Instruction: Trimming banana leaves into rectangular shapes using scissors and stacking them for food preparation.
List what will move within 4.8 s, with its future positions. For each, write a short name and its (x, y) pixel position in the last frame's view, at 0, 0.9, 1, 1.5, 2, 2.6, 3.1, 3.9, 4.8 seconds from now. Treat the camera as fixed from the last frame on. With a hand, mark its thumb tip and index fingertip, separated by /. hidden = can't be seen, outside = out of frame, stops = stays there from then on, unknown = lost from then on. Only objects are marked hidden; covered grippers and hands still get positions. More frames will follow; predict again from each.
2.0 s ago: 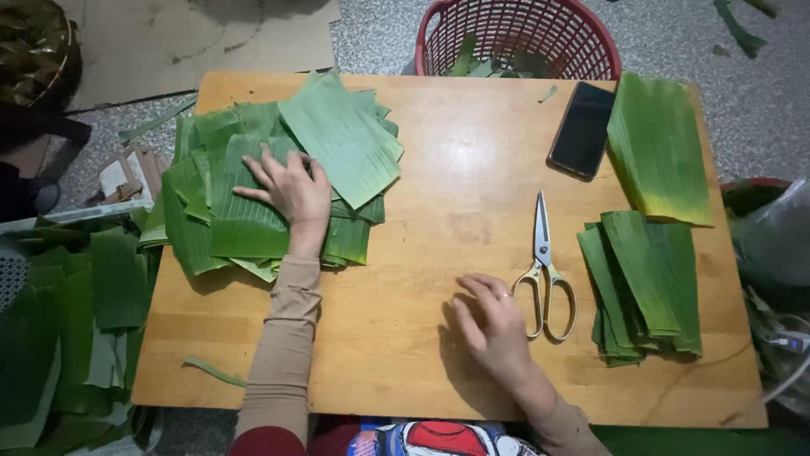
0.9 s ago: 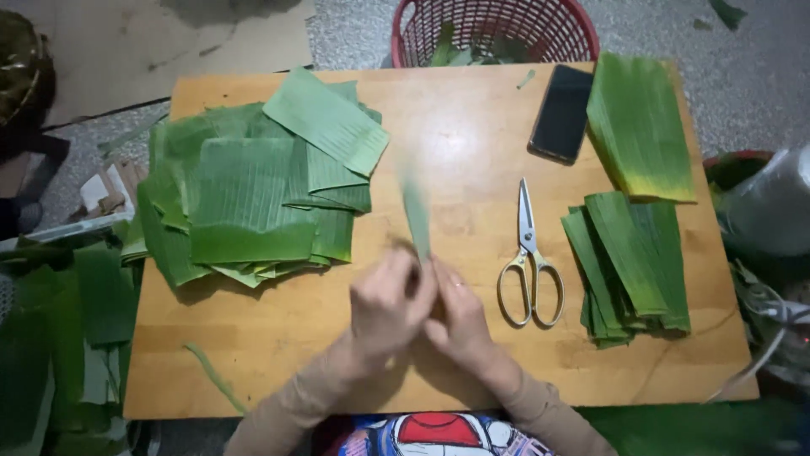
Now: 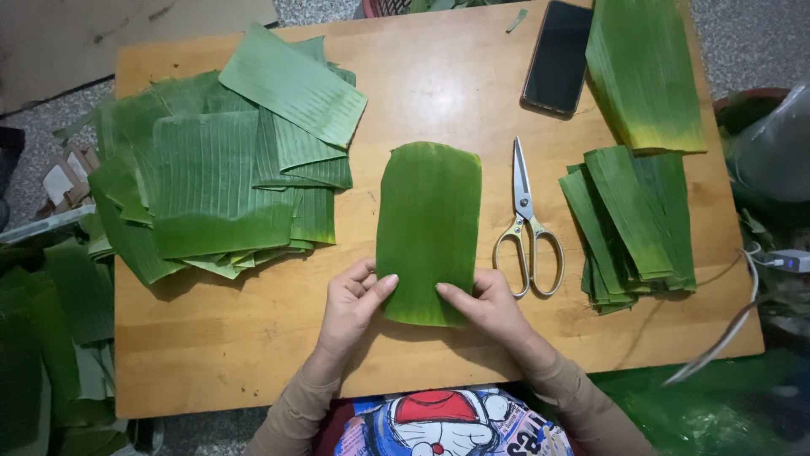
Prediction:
banana leaf piece with rounded end: (428, 234) (438, 269) (440, 267) (465, 247) (539, 247) (475, 262) (493, 240) (489, 240) (477, 240)
pale banana leaf piece: (294, 86) (294, 86) (294, 86) (294, 86) (294, 86) (379, 190) (412, 267) (377, 308) (444, 263)
left hand: (398, 279)/(399, 261) (409, 294)/(421, 292) (412, 299)/(422, 299) (416, 338)/(409, 309) (369, 174)/(355, 175) (355, 261)/(359, 245) (420, 296)/(421, 298) (373, 368)/(387, 338) (417, 312)/(416, 313)
right hand: (440, 289)/(441, 297) (456, 291)/(446, 277) (433, 304)/(429, 293) (452, 284)/(448, 269) (509, 246)/(508, 228) (461, 258)/(434, 254) (463, 260)/(457, 254) (456, 280)/(455, 273) (437, 311)/(436, 289)

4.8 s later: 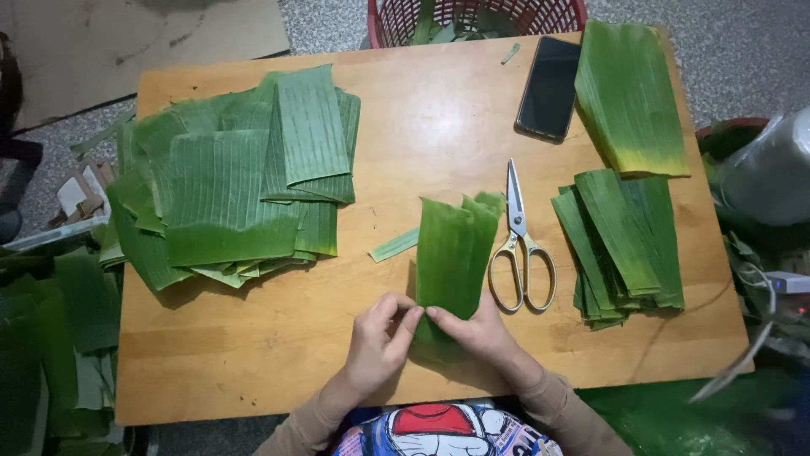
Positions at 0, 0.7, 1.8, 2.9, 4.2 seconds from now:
banana leaf piece with rounded end: (476, 247) (511, 224) (497, 204) (512, 225) (502, 205)
wide ribbed banana leaf piece: (311, 125) (311, 125) (401, 234) (404, 256) (423, 264)
left hand: (417, 314)/(416, 315) (327, 194)/(310, 153) (344, 283)/(368, 267) (361, 299)/(367, 283) (392, 313)/(389, 285)
right hand: (436, 315)/(436, 294) (488, 260)/(485, 247) (447, 288)/(446, 263) (461, 283)/(461, 263) (438, 303)/(440, 270)

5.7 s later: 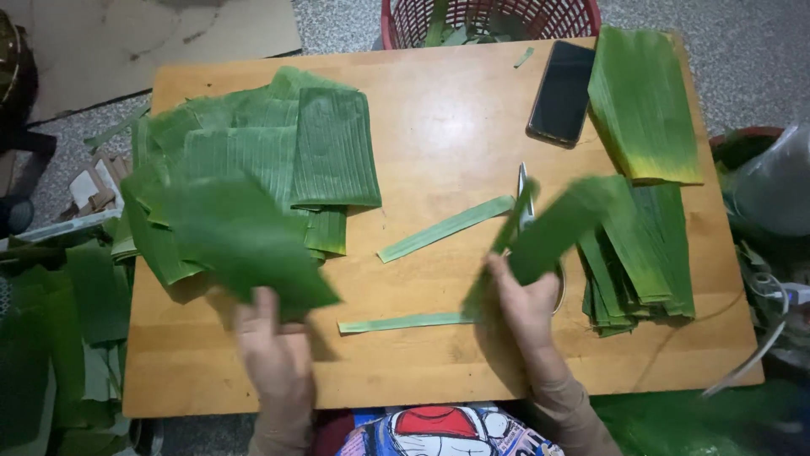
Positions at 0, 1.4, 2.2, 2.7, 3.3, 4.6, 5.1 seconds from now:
banana leaf piece with rounded end: (551, 238) (478, 255) (515, 254) (506, 188) (505, 190) (498, 205) (474, 199)
wide ribbed banana leaf piece: (247, 243) (453, 258) hidden hidden hidden hidden hidden
dark green banana leaf piece: (335, 148) (335, 148) (326, 149) (445, 256) (433, 254) (428, 272) (431, 286)
left hand: (259, 300)/(264, 308) (425, 323)/(428, 329) (339, 191)/(344, 207) (419, 325)/(422, 339) (387, 320)/(387, 290) (372, 316)/(385, 295) (392, 326)/(404, 305)
right hand: (492, 259)/(496, 256) (425, 319)/(422, 270) (449, 297)/(452, 275) (450, 291)/(453, 262) (446, 304)/(449, 288) (442, 309)/(448, 285) (477, 284)/(451, 268)

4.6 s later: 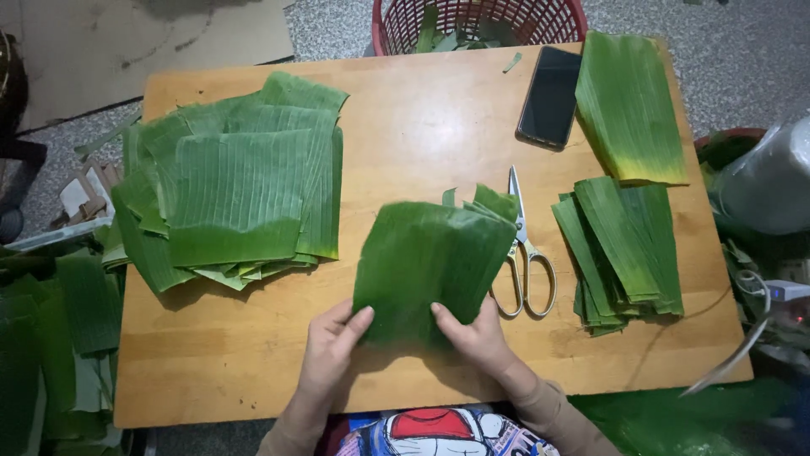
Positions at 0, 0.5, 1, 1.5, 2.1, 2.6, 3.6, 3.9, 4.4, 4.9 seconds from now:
gold-handled scissors: (521, 241) (521, 241) (521, 241) (521, 241) (521, 241) (521, 241) (522, 247) (530, 250) (497, 360) (492, 363)
banana leaf piece with rounded end: (494, 209) (469, 203) (484, 210) (473, 284) (458, 261) (508, 257) (379, 327) (389, 326) (391, 347) (393, 364)
dark green banana leaf piece: (424, 272) (427, 286) (439, 286) (343, 338) (432, 288) hidden hidden hidden hidden hidden
left hand: (369, 318)/(382, 297) (389, 327)/(401, 306) (402, 333)/(411, 321) (359, 363)/(368, 362) (417, 331)/(414, 329) (375, 315)/(360, 286) (395, 284)/(405, 294) (404, 301)/(419, 309) (421, 328)/(437, 331) (429, 339)/(443, 349)
right hand: (439, 311)/(444, 287) (473, 287)/(448, 271) (436, 315)/(441, 290) (463, 278)/(445, 271) (430, 322)/(426, 311) (477, 286)/(480, 267) (509, 293)/(531, 263) (538, 293)/(544, 257) (523, 425)/(486, 345) (491, 405)/(479, 366)

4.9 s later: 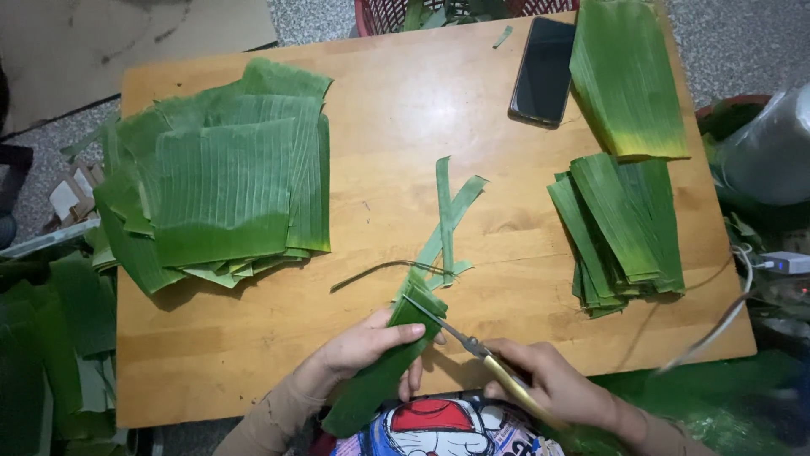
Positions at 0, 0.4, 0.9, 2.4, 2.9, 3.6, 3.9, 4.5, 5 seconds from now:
gold-handled scissors: (483, 353) (482, 325) (503, 312) stops
banana leaf piece with rounded end: (383, 358) (371, 355) (474, 306) (634, 207) stops
large square banana leaf piece: (224, 193) (224, 193) (224, 193) (397, 256) (411, 290) (421, 285) (429, 281) (434, 297) (529, 245)
left hand: (420, 331)/(435, 340) (396, 309)/(412, 320) (399, 299)/(399, 260) (314, 308)/(325, 303) (350, 350)/(359, 345) (392, 327)/(403, 324) (393, 344)/(398, 340) (401, 326)/(405, 343) (358, 396)/(366, 385)
right hand: (485, 394)/(472, 356) (485, 353)/(479, 321) (491, 330)/(491, 290) (429, 311)/(419, 310) (452, 297)/(451, 299) (436, 321)/(436, 314) (445, 310)/(449, 307) (428, 331)/(423, 317) (476, 291)/(481, 287)

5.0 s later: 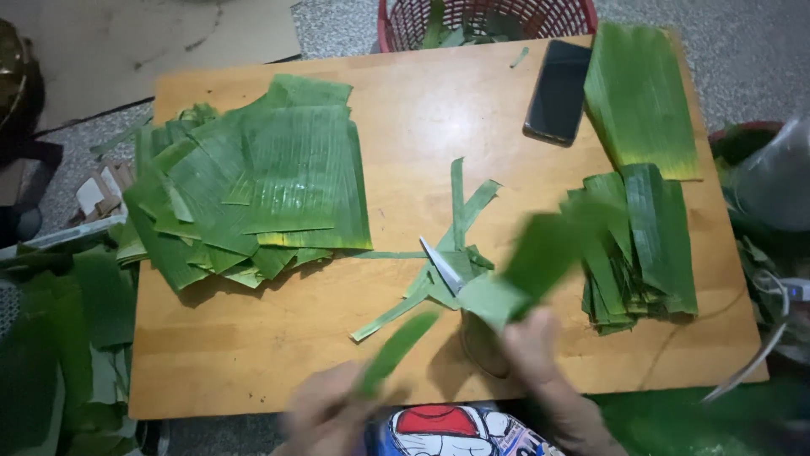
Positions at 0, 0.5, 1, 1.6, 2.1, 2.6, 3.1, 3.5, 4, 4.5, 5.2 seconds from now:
large square banana leaf piece: (544, 260) (619, 245) (633, 256) (510, 200) (520, 210) (496, 267) (501, 216) (533, 277) (595, 288) (481, 278) hidden
glossy banana leaf piece: (294, 171) (294, 171) (296, 151) (448, 282) (447, 289) (420, 349) (466, 296) (348, 370) hidden hidden hidden
yellow-edged banana leaf piece: hidden (326, 192) (326, 192) (326, 192) (326, 192) (326, 192) (326, 192) (326, 192) (326, 192) (394, 253) (438, 305)
bright green leaf strip: (395, 352) (405, 302) (405, 302) (405, 302) (405, 302) (405, 302) (405, 302) (405, 302) (405, 302) hidden hidden
left hand: (375, 397)/(383, 387) (309, 212)/(249, 183) (294, 207)/(280, 200) (407, 331)/(409, 309) (410, 341)/(419, 325) (409, 371)/(411, 355) (427, 340)/(430, 337) (413, 363)/(413, 365) (366, 273)/(367, 228) (405, 320)/(398, 285) (326, 309)/(384, 307)
right hand: (491, 302)/(496, 298) (532, 271)/(530, 261) (535, 276)/(531, 267) (462, 329)/(461, 308) (460, 330)/(461, 317) (476, 325)/(467, 310) (452, 340)/(454, 322) (474, 317)/(466, 302) (499, 309)/(501, 292) (487, 287)/(457, 288) (458, 358)/(453, 315)

